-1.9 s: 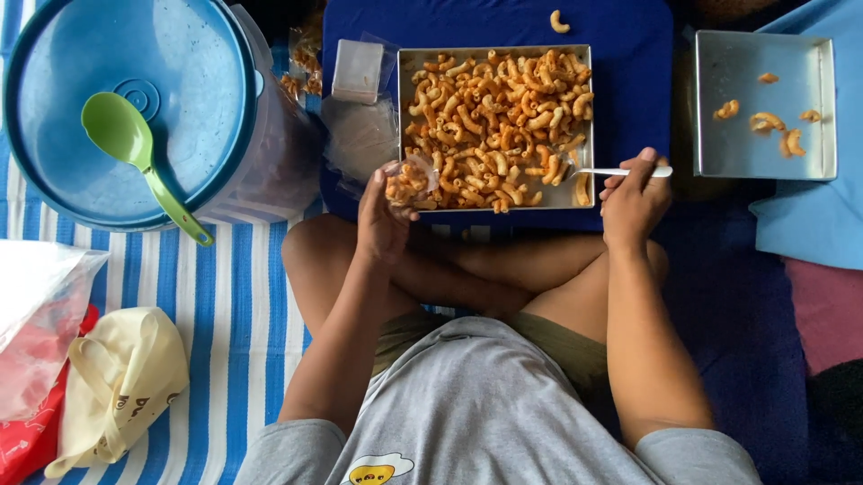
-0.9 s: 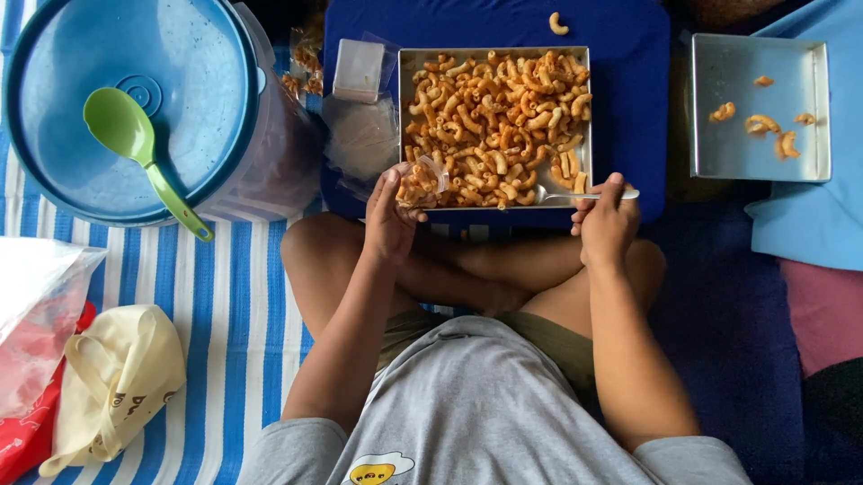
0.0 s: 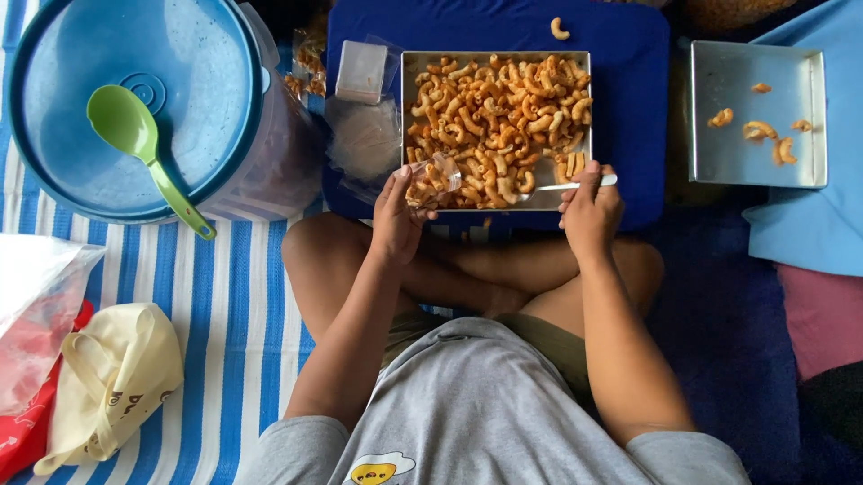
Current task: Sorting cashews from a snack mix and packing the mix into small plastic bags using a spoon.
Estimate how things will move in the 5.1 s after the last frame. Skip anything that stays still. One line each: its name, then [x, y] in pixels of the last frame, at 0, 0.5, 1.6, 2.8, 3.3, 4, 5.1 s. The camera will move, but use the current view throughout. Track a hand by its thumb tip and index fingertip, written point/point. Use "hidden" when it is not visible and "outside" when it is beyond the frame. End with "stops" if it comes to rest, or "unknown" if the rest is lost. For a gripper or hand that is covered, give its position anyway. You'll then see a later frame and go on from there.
metal spoon: [558, 187] [571, 189] [582, 183] [562, 121] [567, 131] [565, 144] [583, 145]
small clear bag of snack mix: [431, 183] [431, 183] [436, 181] [491, 158] [494, 163] [498, 166] [489, 165]
left hand: [403, 168]/[418, 163] [405, 166]/[417, 163] [410, 166]/[422, 164] [461, 142]/[480, 144] [468, 145]/[480, 157] [472, 146]/[487, 152] [476, 148]/[485, 144]
right hand: [597, 163]/[574, 183] [619, 167]/[590, 184] [623, 165]/[593, 178] [591, 84]/[580, 115] [590, 108]/[585, 129] [580, 130]/[580, 142] [636, 139]/[610, 152]

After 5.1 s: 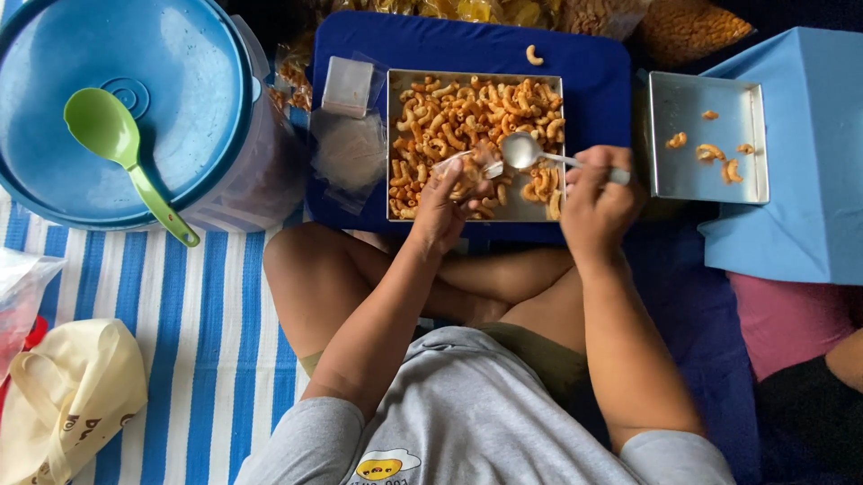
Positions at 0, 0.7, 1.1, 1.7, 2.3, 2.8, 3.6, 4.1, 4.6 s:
metal spoon: [556, 158] [550, 211] [537, 199] stops
small clear bag of snack mix: [471, 175] [511, 219] [551, 232] [692, 163] [677, 181] stops
left hand: [458, 160]/[465, 158] [511, 215]/[511, 197] [531, 229]/[538, 220] [447, 264]/[446, 258] [399, 242]/[400, 232] [328, 230]/[334, 216] [331, 231]/[339, 215] [335, 232]/[338, 219] [348, 199]/[332, 185]
right hand: [604, 149]/[581, 162] [571, 234]/[588, 213] [581, 226]/[579, 233] [721, 171]/[709, 172] [559, 270]/[561, 279] [424, 248]/[443, 244] [419, 264]/[428, 249] [441, 199]/[445, 200] [420, 262]/[440, 249]

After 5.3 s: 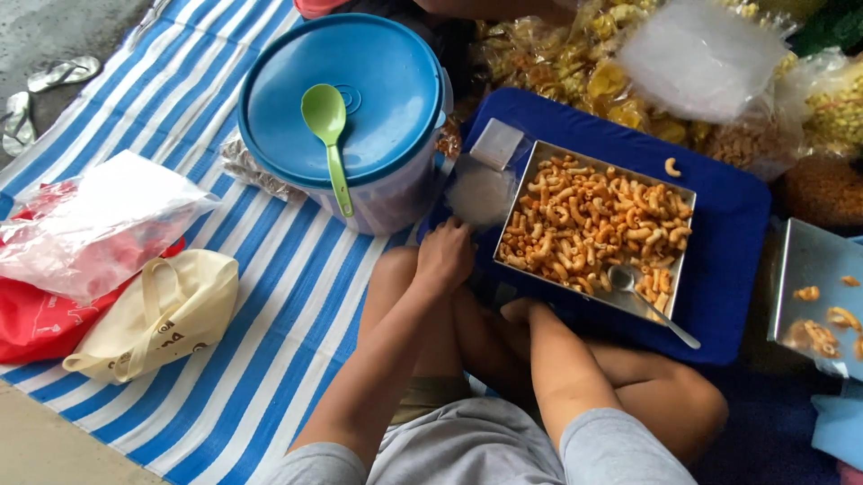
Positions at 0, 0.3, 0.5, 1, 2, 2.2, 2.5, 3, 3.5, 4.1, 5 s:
small clear plastic bag: hidden hidden hidden hidden hidden hidden hidden [510, 145] [565, 231] [585, 265] [566, 320]
left hand: [473, 248]/[468, 236] [470, 250]/[464, 242] [470, 249]/[464, 242] [479, 272]/[472, 251] [478, 185]/[483, 166] [469, 179]/[475, 163] [475, 170]/[475, 169] [498, 161]/[505, 164] [546, 235]/[543, 226] [583, 283]/[575, 262] [587, 322]/[556, 343]
right hand: [494, 319]/[506, 319] [494, 319]/[504, 317] [497, 313]/[506, 317] [545, 302]/[539, 305] [605, 316]/[601, 312] [611, 348]/[614, 345] [596, 320]/[597, 342] [574, 316]/[565, 310] [592, 262]/[592, 243] [605, 279]/[600, 279] [592, 305]/[585, 302]

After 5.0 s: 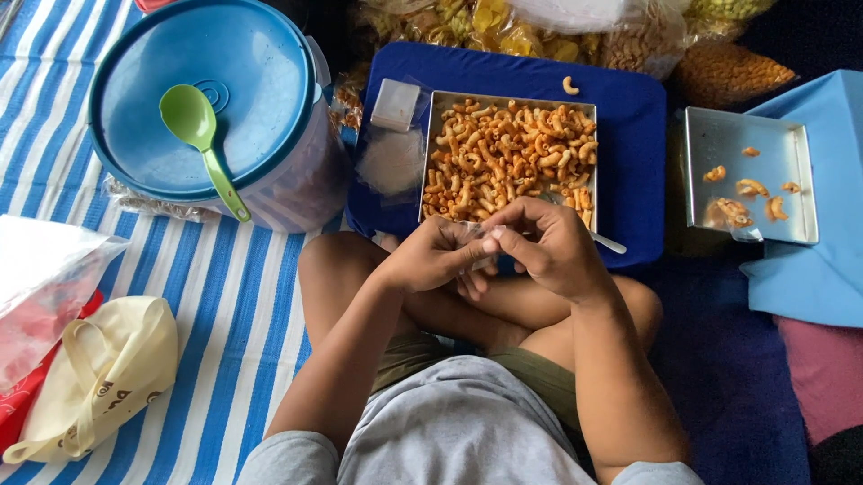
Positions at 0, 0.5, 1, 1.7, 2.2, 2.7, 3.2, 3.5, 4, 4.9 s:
small clear plastic bag: [477, 253] [478, 247] [488, 241] [479, 212] [506, 208] [502, 206] [496, 216] [493, 211] [496, 213] [476, 222]
left hand: [494, 249]/[473, 278] [484, 221]/[484, 216] [480, 211]/[487, 227] [473, 208]/[453, 185] [500, 228]/[497, 212] [500, 226]/[491, 201] [486, 223]/[487, 209] [492, 219]/[483, 199] [500, 233]/[495, 218] [432, 185]/[468, 174]
right hand: [498, 232]/[492, 232] [493, 235]/[502, 243] [510, 215]/[508, 210] [509, 217]/[509, 211] [504, 215]/[499, 211] [505, 223]/[501, 214] [509, 218]/[518, 192] [502, 216]/[516, 191] [503, 213]/[492, 198] [477, 225]/[490, 210]

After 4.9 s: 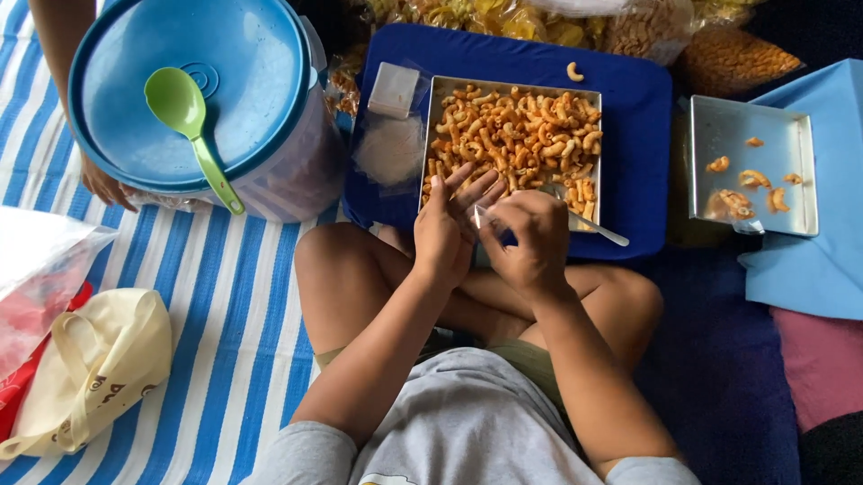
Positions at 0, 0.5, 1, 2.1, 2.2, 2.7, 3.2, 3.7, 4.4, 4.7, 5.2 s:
small clear plastic bag: [475, 216] [473, 207] [466, 211] [467, 219] [466, 218] [471, 214] [474, 214] [465, 212] [466, 209] [455, 212] [435, 207]
left hand: [429, 177]/[466, 166] [468, 201]/[476, 147] [444, 193]/[454, 155] [433, 185]/[460, 163] [431, 185]/[463, 163] [452, 188]/[474, 159] [454, 193]/[473, 161] [454, 191]/[462, 170] [456, 185]/[465, 171] [433, 176]/[451, 171] [413, 174]/[429, 168]
right hand: [475, 219]/[489, 204] [480, 213]/[485, 210] [478, 209]/[495, 234] [461, 218]/[451, 193] [460, 220]/[455, 200] [465, 212]/[468, 196] [474, 213]/[480, 204] [468, 227]/[465, 211] [457, 233]/[459, 201] [519, 220]/[512, 216] [607, 221]/[608, 223]

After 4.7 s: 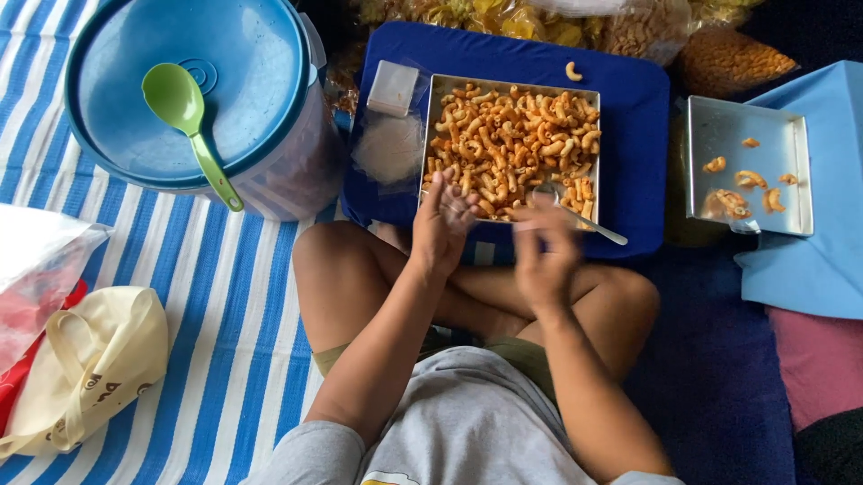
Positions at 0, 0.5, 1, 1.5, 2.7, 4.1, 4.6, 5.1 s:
metal spoon: [577, 216] [574, 208] [589, 191] [572, 184] [516, 172] [560, 207] [569, 181] [550, 186]
small clear plastic bag: [456, 210] [435, 204] [433, 209] [439, 195] [477, 181] [482, 154] [480, 161] [481, 166]
left hand: [433, 174]/[452, 169] [413, 171]/[429, 165] [416, 178]/[428, 170] [421, 163]/[433, 159] [431, 154]/[469, 151] [456, 120]/[477, 124] [442, 127]/[478, 120] [438, 146]/[480, 126]
right hand: [520, 218]/[514, 215] [608, 219]/[608, 221] [610, 183]/[605, 187] [609, 185]/[594, 184] [550, 163]/[536, 172] [596, 202]/[576, 206] [622, 179]/[598, 184] [597, 181]/[576, 184]

